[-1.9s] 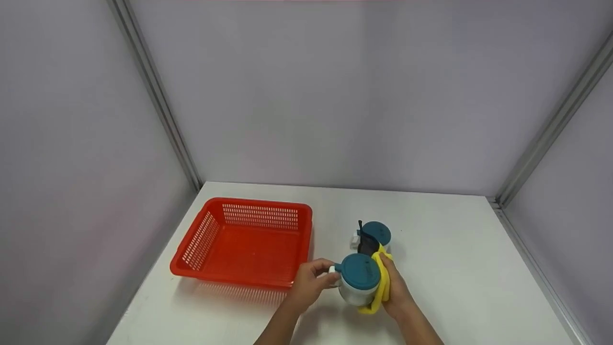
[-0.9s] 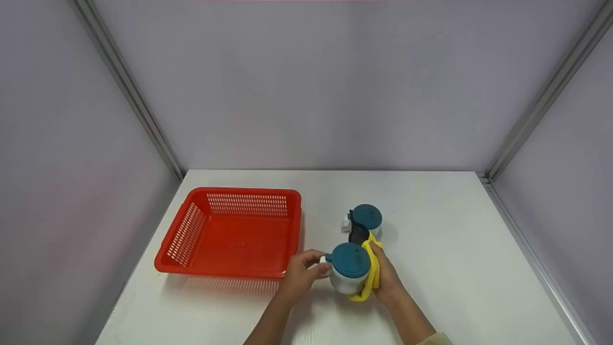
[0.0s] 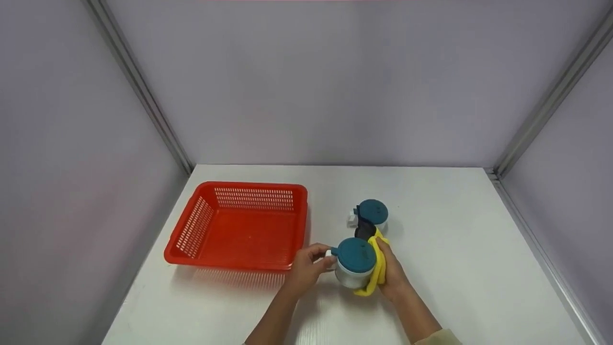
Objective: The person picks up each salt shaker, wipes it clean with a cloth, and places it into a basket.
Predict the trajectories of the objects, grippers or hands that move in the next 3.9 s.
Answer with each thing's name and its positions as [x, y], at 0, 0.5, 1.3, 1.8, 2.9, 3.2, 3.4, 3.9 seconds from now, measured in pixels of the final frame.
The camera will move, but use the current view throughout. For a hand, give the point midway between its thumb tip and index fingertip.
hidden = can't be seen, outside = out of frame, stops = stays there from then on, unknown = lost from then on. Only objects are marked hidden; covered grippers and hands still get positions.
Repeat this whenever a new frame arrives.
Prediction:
yellow and black cloth: [378, 261] [378, 260] [378, 259] [378, 261] [379, 261] [382, 255] [387, 250] [388, 245]
right hand: [374, 239] [374, 240] [374, 240] [373, 241] [374, 241] [384, 238] [393, 233] [392, 230]

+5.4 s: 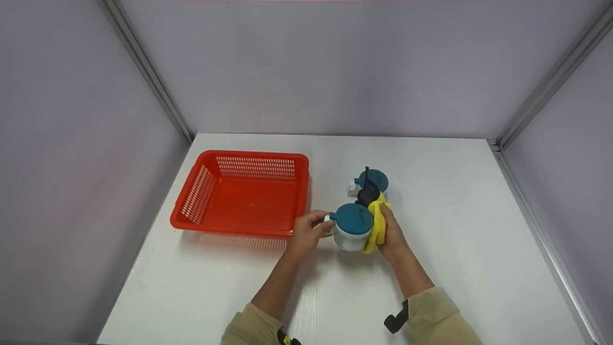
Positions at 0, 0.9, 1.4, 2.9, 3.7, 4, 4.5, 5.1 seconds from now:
white salt shaker with teal lid: [352, 226] [351, 224] [350, 222] [347, 214] stops
yellow and black cloth: [376, 219] [376, 228] [371, 234] [368, 236] [383, 220] [386, 212] [371, 208] [352, 208]
right hand: [377, 202] [375, 209] [372, 213] [371, 217] [393, 207] [394, 201] [369, 201] [347, 210]

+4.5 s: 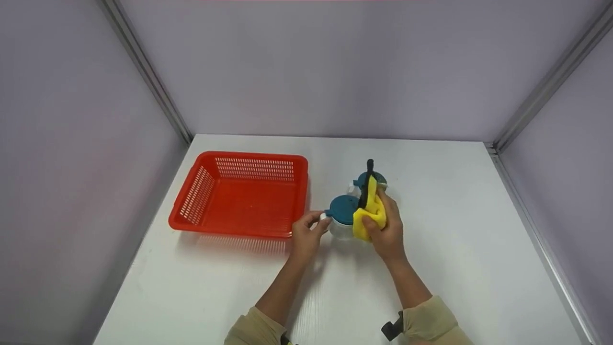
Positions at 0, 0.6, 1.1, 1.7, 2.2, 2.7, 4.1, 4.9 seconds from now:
white salt shaker with teal lid: [343, 216] [343, 220] [344, 222] [346, 222] [348, 222] [350, 223] [353, 225] [349, 219]
yellow and black cloth: [370, 210] [351, 210] [349, 210] [356, 203] [361, 200] [369, 205] [373, 218] [367, 238]
left hand: [328, 215] [333, 219] [335, 220] [339, 222] [338, 223] [334, 221] [333, 220] [329, 216]
right hand: [369, 203] [346, 211] [343, 207] [352, 199] [357, 196] [365, 193] [371, 203] [368, 213]

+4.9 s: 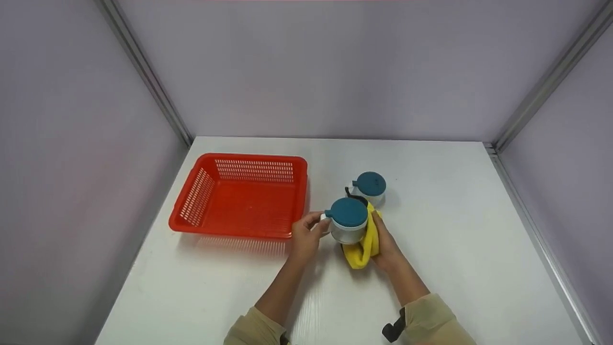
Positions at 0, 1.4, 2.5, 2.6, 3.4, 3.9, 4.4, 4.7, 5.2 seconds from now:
right hand: [367, 213] [369, 216] [372, 216] [373, 217] [365, 224] [359, 229] stops

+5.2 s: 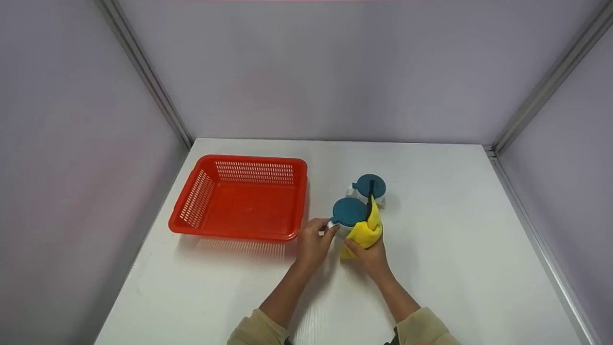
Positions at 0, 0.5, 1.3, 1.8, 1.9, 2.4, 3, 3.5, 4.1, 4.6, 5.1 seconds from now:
white salt shaker with teal lid: [348, 217] [344, 211] [336, 209] [338, 208] [338, 208] [338, 207] [339, 208] [340, 210] [344, 214] [347, 217] [348, 218]
yellow and black cloth: [366, 230] [358, 228] [349, 227] [346, 229] [346, 230] [346, 230] [352, 226] [355, 227] [361, 231] [365, 234] [367, 235]

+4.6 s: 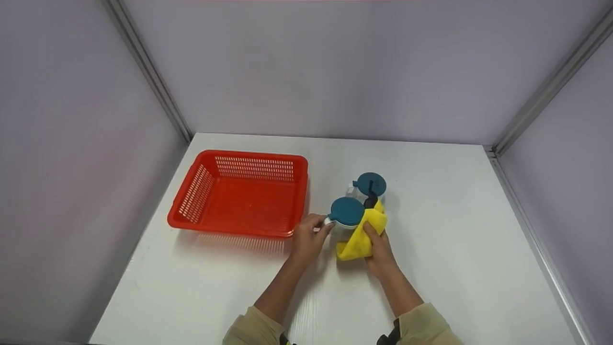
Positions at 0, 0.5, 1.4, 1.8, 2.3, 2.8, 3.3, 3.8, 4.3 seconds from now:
white salt shaker with teal lid: [347, 215] [348, 216] [349, 218] [350, 219] [352, 225] [355, 229] stops
yellow and black cloth: [365, 232] [366, 234] [368, 233] [371, 227] [376, 222] stops

